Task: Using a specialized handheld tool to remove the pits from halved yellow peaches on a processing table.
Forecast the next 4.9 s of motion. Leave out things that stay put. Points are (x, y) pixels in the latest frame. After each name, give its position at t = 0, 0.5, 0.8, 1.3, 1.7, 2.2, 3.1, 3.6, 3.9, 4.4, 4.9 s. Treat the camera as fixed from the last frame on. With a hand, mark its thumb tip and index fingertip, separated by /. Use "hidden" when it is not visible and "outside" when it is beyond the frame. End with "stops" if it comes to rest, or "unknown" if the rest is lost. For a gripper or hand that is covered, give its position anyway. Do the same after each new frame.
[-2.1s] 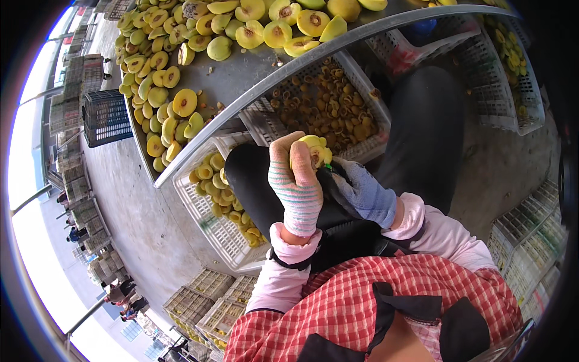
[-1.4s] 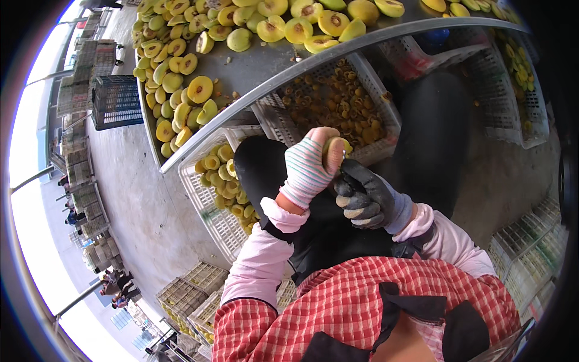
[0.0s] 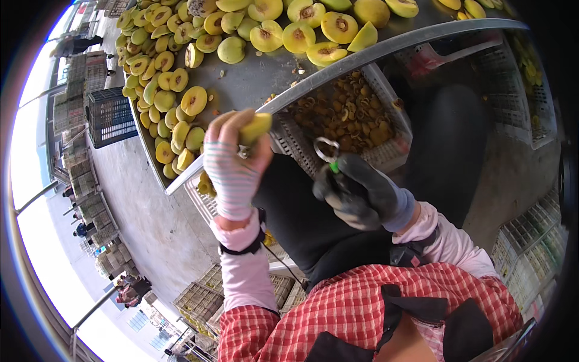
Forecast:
green-handled metal loop pitting tool: (333, 164) (336, 167) (342, 185) (355, 187) (354, 187) (359, 185) (362, 188) (368, 200) (362, 193) (354, 170) (330, 134)
yellow-green peach half: (254, 129) (310, 172) (323, 180) (348, 183) (348, 185) (352, 191) (357, 188) (336, 183) (267, 205) hidden hidden
golden peach half: (194, 100) (194, 100) (194, 100) (194, 100) (194, 100) (194, 100) (194, 100) (194, 100) (194, 100) (189, 101) (285, 148)
left hand: (260, 134)/(250, 114) (280, 162)/(302, 147) (288, 171)/(307, 152) (325, 164)/(334, 155) (321, 166)/(331, 161) (347, 170)/(349, 154) (364, 163)/(364, 157) (304, 156)/(340, 151) (224, 206)/(254, 181) (198, 101)/(178, 95) (285, 142)/(282, 128)
right hand: (347, 148)/(329, 187) (331, 179)/(340, 163) (339, 196)/(343, 181) (352, 206)/(349, 184) (357, 195)/(352, 179) (356, 210)/(348, 194) (359, 201)/(351, 193) (376, 180)/(377, 218) (371, 176)/(365, 212) (363, 159)/(355, 189) (335, 144)/(324, 160)

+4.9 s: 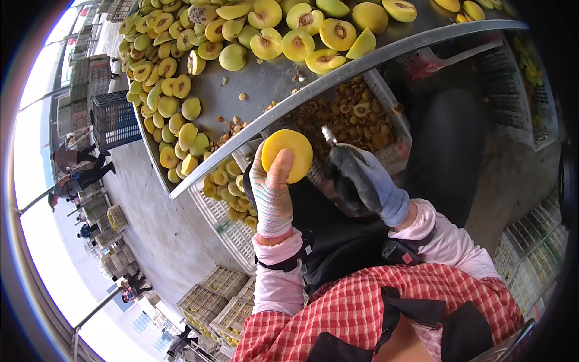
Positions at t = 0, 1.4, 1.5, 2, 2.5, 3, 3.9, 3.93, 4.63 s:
green-handled metal loop pitting tool: (331, 141) (334, 151) (326, 163) (331, 183) (341, 188) (341, 179) (340, 196) (341, 197) hidden
golden peach half: (187, 136) (209, 124) (254, 133) (316, 172) (327, 182) (334, 180) (331, 186) (332, 186) (345, 180)
left hand: (287, 149)/(285, 135) (209, 111)/(207, 106) (229, 120)/(245, 113) (299, 161)/(304, 149) (311, 172)/(318, 157) (327, 169)/(326, 150) (341, 177)/(335, 162) (342, 177)/(335, 162) (360, 171)/(350, 157)
right hand: (336, 151)/(325, 166) (340, 159)/(334, 182) (326, 169)/(326, 180) (329, 190)/(331, 175) (341, 196)/(340, 179) (347, 196)/(339, 193) (343, 202)/(341, 220) (344, 202)/(342, 222) (358, 192)/(360, 223)

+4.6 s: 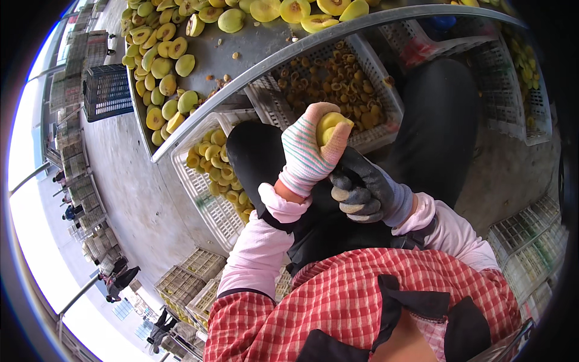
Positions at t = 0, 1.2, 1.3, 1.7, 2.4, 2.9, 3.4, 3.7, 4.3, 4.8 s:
green-handled metal loop pitting tool: hidden (344, 169) (354, 164) (328, 159) (347, 136) (333, 124) (300, 129) (313, 137) (333, 146) (333, 155)
golden peach half: (333, 129) (345, 138) (316, 135) (304, 172) (202, 184) hidden hidden hidden hidden hidden
golden peach half: (175, 122) (175, 122) (175, 122) (175, 122) (175, 122) (190, 112) (278, 113) (293, 126) (311, 132) (319, 138)
left hand: (348, 121)/(339, 110) (330, 121)/(343, 119) (287, 118)/(309, 117) (326, 207)/(307, 142) (208, 176)/(201, 172) (195, 109)/(182, 111) (247, 101)/(275, 92) (260, 116)/(279, 109) (263, 120)/(306, 100) (282, 127)/(315, 112)
right hand: (345, 149)/(348, 180) (348, 153)/(355, 189) (363, 147)/(360, 189) (324, 176)/(312, 139) (337, 153)/(335, 138) (329, 134)/(330, 133) (296, 136)/(299, 125) (309, 146)/(311, 131) (330, 156)/(331, 136) (329, 166)/(315, 153)

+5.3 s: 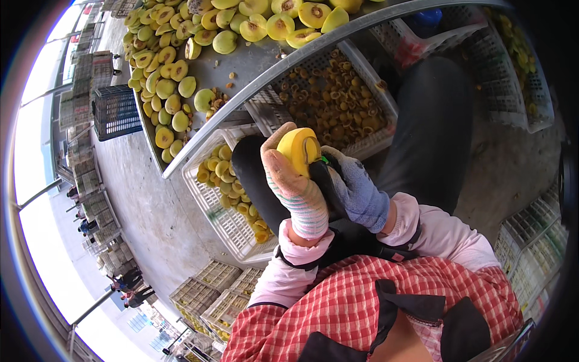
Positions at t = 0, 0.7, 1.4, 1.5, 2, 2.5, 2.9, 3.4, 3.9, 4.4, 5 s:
green-handled metal loop pitting tool: (321, 159) (331, 156) (340, 152) (340, 156) (319, 134) (293, 135) (299, 151) (312, 165) (320, 159) (323, 174) (343, 135)
golden peach half: (299, 151) (316, 142) (245, 166) (208, 185) hidden hidden hidden hidden hidden hidden hidden
green-skinned peach half: (204, 100) (204, 100) (204, 100) (204, 100) (201, 91) (270, 129) (285, 142) (302, 147) (310, 150) (316, 148) (288, 148)
left hand: (263, 149)/(288, 125) (312, 117)/(323, 118) (224, 156)/(237, 144) (206, 172)/(207, 168) (212, 83)/(203, 81) (244, 120)/(269, 102) (272, 134)/(285, 117) (308, 134)/(312, 129) (309, 134)/(319, 130) (327, 143)/(329, 133) (264, 135)/(284, 131)
right hand: (322, 167)/(317, 147) (325, 157)/(316, 168) (350, 136)/(348, 167) (349, 145)/(336, 175) (324, 134)/(314, 152) (291, 142)/(293, 130) (299, 160)/(297, 171) (321, 156)/(323, 186) (324, 159)/(327, 192) (329, 159)/(332, 187) (357, 124)/(344, 144)

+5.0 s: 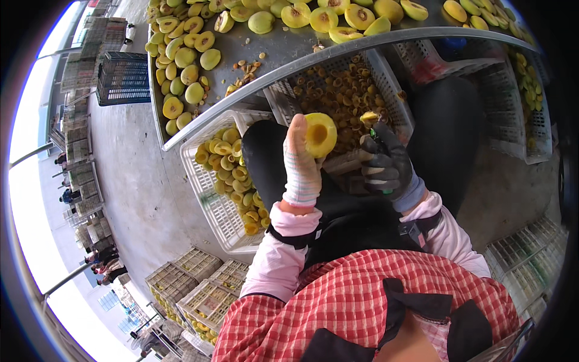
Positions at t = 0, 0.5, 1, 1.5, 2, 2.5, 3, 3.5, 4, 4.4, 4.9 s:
green-handled metal loop pitting tool: (373, 133) (351, 140) (347, 104) (351, 114) (342, 145) (352, 146) (354, 149) (363, 141) (358, 152) (363, 160) (375, 143)
yellow peach half: (173, 108) (175, 103) (244, 81) (308, 119) (328, 125) (340, 125) (344, 128) (358, 122) (353, 128) (361, 136) (225, 154)
left hand: (296, 117)/(313, 119) (191, 102)/(180, 101) (261, 84)/(245, 71) (274, 111)/(302, 111) (299, 123)/(307, 114) (322, 122)/(320, 118) (338, 116)/(339, 121) (359, 113)/(354, 101) (359, 118)/(349, 108) (367, 131)/(373, 121) (237, 149)/(220, 143)
right hand: (385, 125)/(375, 140) (360, 141)/(344, 150) (349, 113)/(343, 120) (340, 126)/(345, 115) (340, 154)/(342, 137) (349, 155)/(348, 138) (354, 157)/(352, 142) (359, 153)/(351, 145) (358, 158)/(352, 145) (371, 150)/(367, 183) (386, 136)/(378, 155)

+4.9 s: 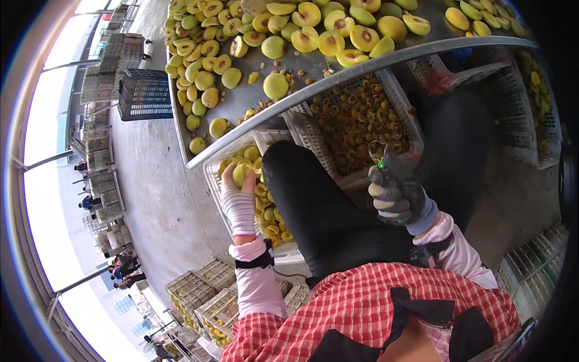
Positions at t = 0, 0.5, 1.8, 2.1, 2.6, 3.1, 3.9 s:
green-handled metal loop pitting tool: (380, 163) (359, 145) hidden (349, 166) (352, 176) (353, 167) (355, 152)
small yellow-green peach half: (218, 128) (218, 110) (343, 155) (343, 159) (347, 166) (340, 167) hidden
left hand: (254, 170)/(239, 164) (225, 105)/(221, 103) (353, 146)/(347, 131) (338, 146)/(343, 140) (350, 156)/(354, 149) (352, 161)/(350, 149) (276, 102)/(256, 98)
right hand: (391, 156)/(382, 175) (370, 143)/(354, 160) (358, 164)/(358, 192) (350, 192)/(344, 191) (352, 186)/(348, 203) (353, 176)/(361, 201) (354, 161)/(352, 166)

